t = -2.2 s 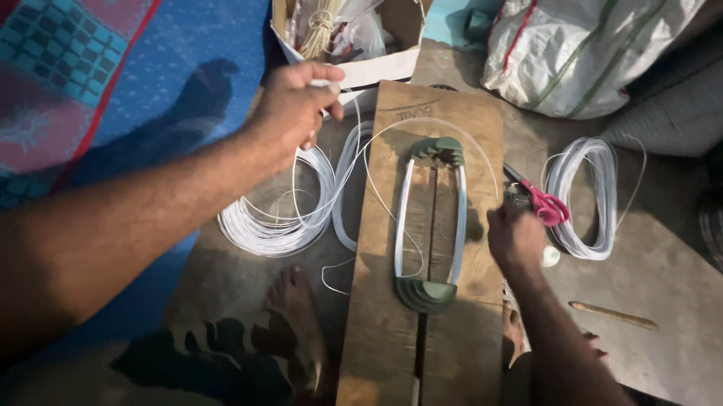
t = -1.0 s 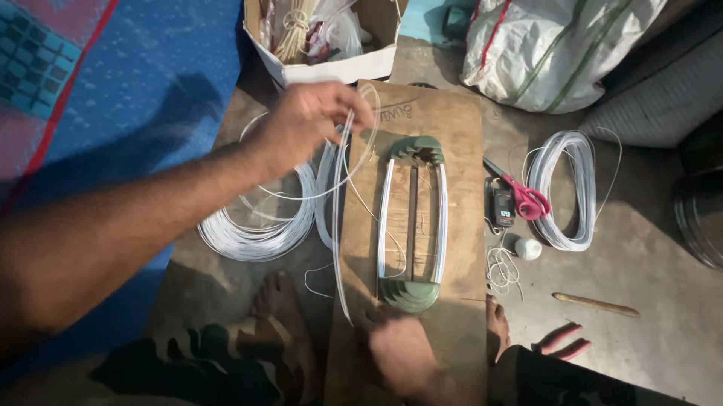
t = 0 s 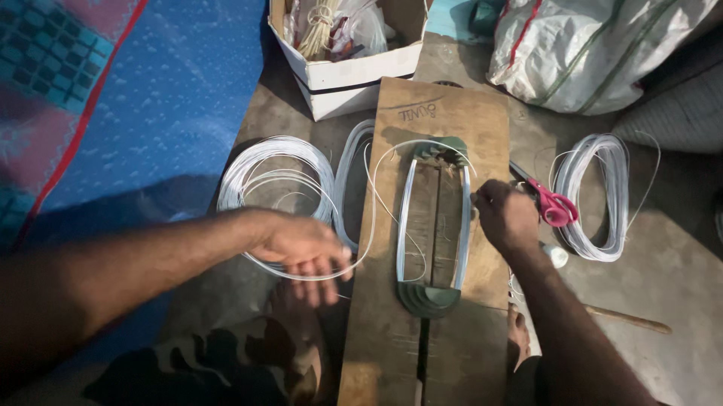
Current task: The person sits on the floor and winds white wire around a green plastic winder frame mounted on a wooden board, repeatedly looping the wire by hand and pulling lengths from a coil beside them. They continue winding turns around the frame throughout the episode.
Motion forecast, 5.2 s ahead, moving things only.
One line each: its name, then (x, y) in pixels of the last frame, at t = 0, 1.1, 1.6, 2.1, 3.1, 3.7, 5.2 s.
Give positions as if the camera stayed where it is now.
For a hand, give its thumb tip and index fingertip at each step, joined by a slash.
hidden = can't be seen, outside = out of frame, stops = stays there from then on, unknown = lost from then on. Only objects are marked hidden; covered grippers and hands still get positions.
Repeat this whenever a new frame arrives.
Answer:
white wire strand: (373, 192) (346, 201) (379, 247) (335, 247) (280, 229) (391, 142) (408, 229)
left hand: (349, 253)/(343, 279) (318, 206)/(330, 204) (368, 181)/(346, 180) (292, 214)/(290, 210) (315, 34)/(326, 55) (371, 123)/(367, 142) (391, 143)/(392, 162)
right hand: (474, 196)/(483, 197) (391, 234)/(386, 216) (458, 338)/(462, 323) (492, 212)/(501, 216) (392, 233)/(399, 235) (470, 290)/(473, 297) (460, 322)/(472, 317)

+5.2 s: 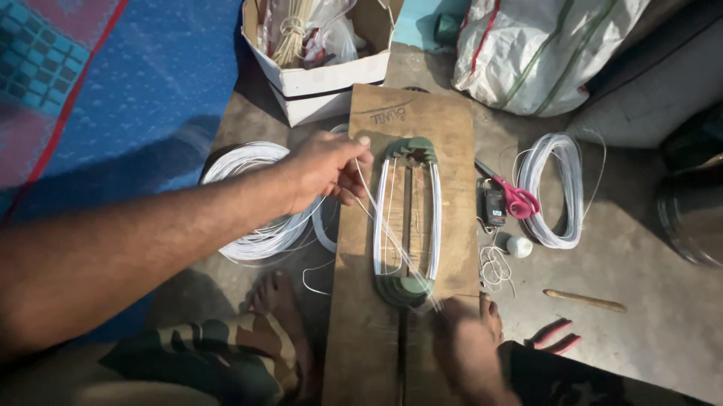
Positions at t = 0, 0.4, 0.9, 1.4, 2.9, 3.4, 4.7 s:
white wire strand: (384, 226) (354, 150) (304, 237) (369, 219) (261, 288) (382, 192) (333, 193)
left hand: (364, 143)/(365, 162) (260, 248)/(263, 234) (326, 159)/(324, 150) (382, 163)/(352, 159) (321, 162)/(339, 157) (335, 161)/(326, 164) (323, 251)/(333, 182)
right hand: (437, 313)/(448, 307) (468, 160)/(472, 171) (378, 167)/(381, 167) (430, 319)/(437, 306) (385, 354)/(383, 338) (450, 303)/(459, 305) (364, 184)/(378, 183)

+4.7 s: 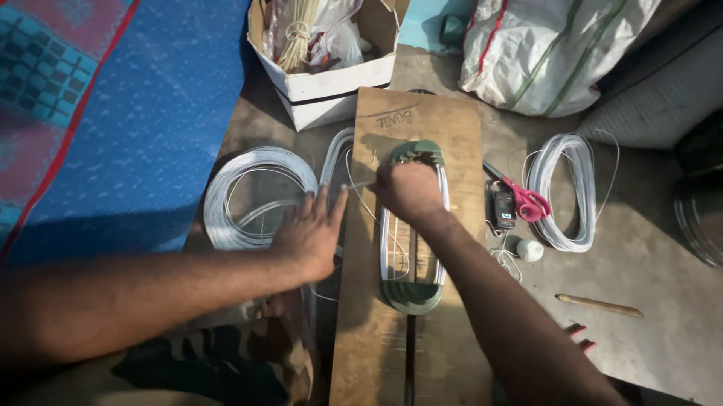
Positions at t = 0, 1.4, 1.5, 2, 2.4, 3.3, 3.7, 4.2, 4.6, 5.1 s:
white wire strand: (339, 197) (292, 253) (311, 241) (370, 195) (377, 206) (383, 182) (375, 162) (377, 249) (418, 236) (387, 228)
left hand: (330, 256)/(339, 187) (289, 125)/(302, 115) (288, 110)/(302, 99) (359, 124)/(373, 107) (376, 121)/(390, 110) (372, 190)/(363, 177) (368, 160)/(359, 150) (397, 162)/(384, 164) (383, 253)/(381, 249) (328, 243)/(337, 244)
right hand: (370, 188)/(384, 187) (414, 338)/(419, 334) (439, 311)/(449, 316) (474, 210)/(483, 216) (470, 205)/(478, 207) (440, 136)/(447, 139) (391, 140)/(392, 138) (387, 342)/(392, 336) (454, 275)/(459, 282) (467, 203)/(475, 206)

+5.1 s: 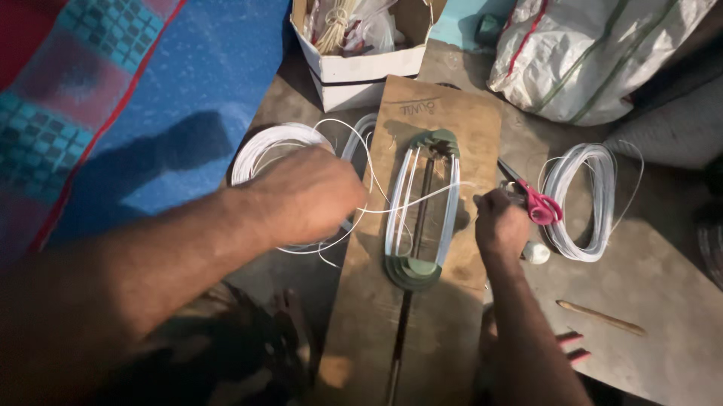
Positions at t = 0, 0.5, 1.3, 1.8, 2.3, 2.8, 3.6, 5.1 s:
white wire strand: (395, 208) (400, 175) (413, 225) (377, 199) (398, 117) (379, 109) (382, 153) (406, 182)
left hand: (337, 205)/(346, 208) (357, 189)/(358, 180) (400, 207)/(378, 207) (307, 233)/(307, 239) (381, 127)/(370, 135) (393, 100)/(389, 108) (396, 94)/(394, 113) (389, 188)/(365, 123)
right hand: (477, 197)/(485, 201) (437, 126)/(452, 127) (447, 292)/(453, 298) (500, 227)/(503, 234) (462, 138)/(461, 142) (415, 133)/(420, 128) (478, 228)/(483, 235) (450, 263)/(452, 270)

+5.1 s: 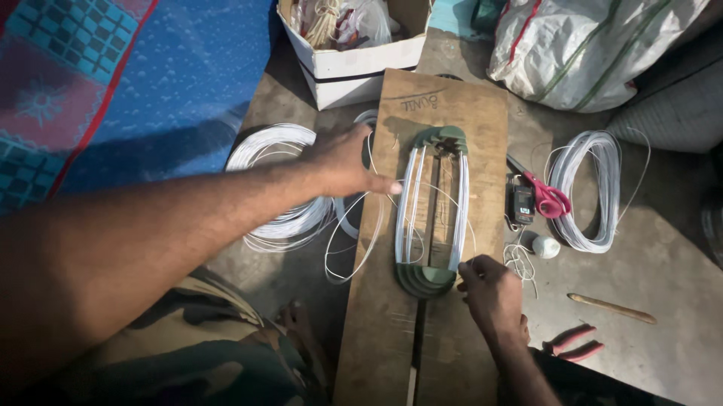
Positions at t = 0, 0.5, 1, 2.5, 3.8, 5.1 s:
white wire strand: (412, 184) (382, 183) (367, 162) (384, 181) (380, 218) (359, 145)
left hand: (398, 193)/(367, 123) (315, 215)/(297, 193) (364, 88)/(371, 77) (317, 196)/(337, 138) (397, 157)/(398, 129) (316, 10)/(328, 21)
right hand: (462, 265)/(464, 272) (463, 258)/(466, 260) (476, 238)/(481, 244) (462, 275)/(464, 282) (380, 301)/(390, 300) (444, 119)/(450, 123)

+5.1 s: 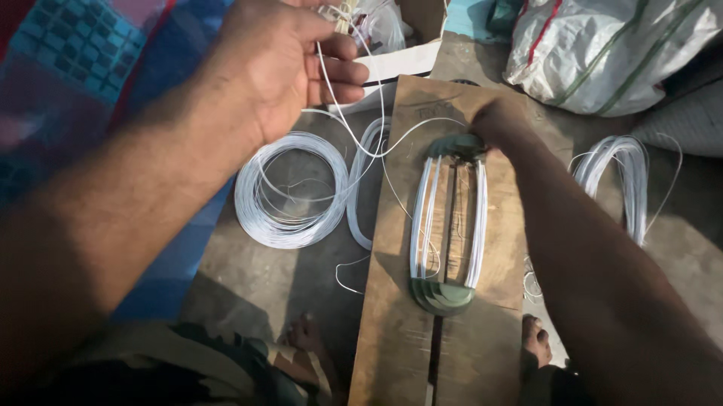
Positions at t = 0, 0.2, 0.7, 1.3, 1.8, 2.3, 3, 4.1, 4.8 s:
white wire strand: (373, 155) (333, 173) (429, 243) (399, 177) (358, 173) (372, 181) (386, 186) (355, 148) (388, 178)
left hand: (330, 18)/(343, 30) (345, 11)/(359, 16) (414, 173)/(422, 157) (369, 198)/(361, 202) (359, 42)/(372, 60) (394, 74)/(403, 88) (346, 181)/(320, 139) (387, 64)/(378, 41) (328, 200)/(315, 190)
right hand: (460, 126)/(466, 129) (423, 142)/(422, 140) (447, 329)/(450, 321) (507, 230)/(512, 234) (471, 133)/(472, 138) (416, 298)/(405, 277) (487, 284)/(486, 292) (402, 220)/(398, 215) (502, 253)/(509, 261)

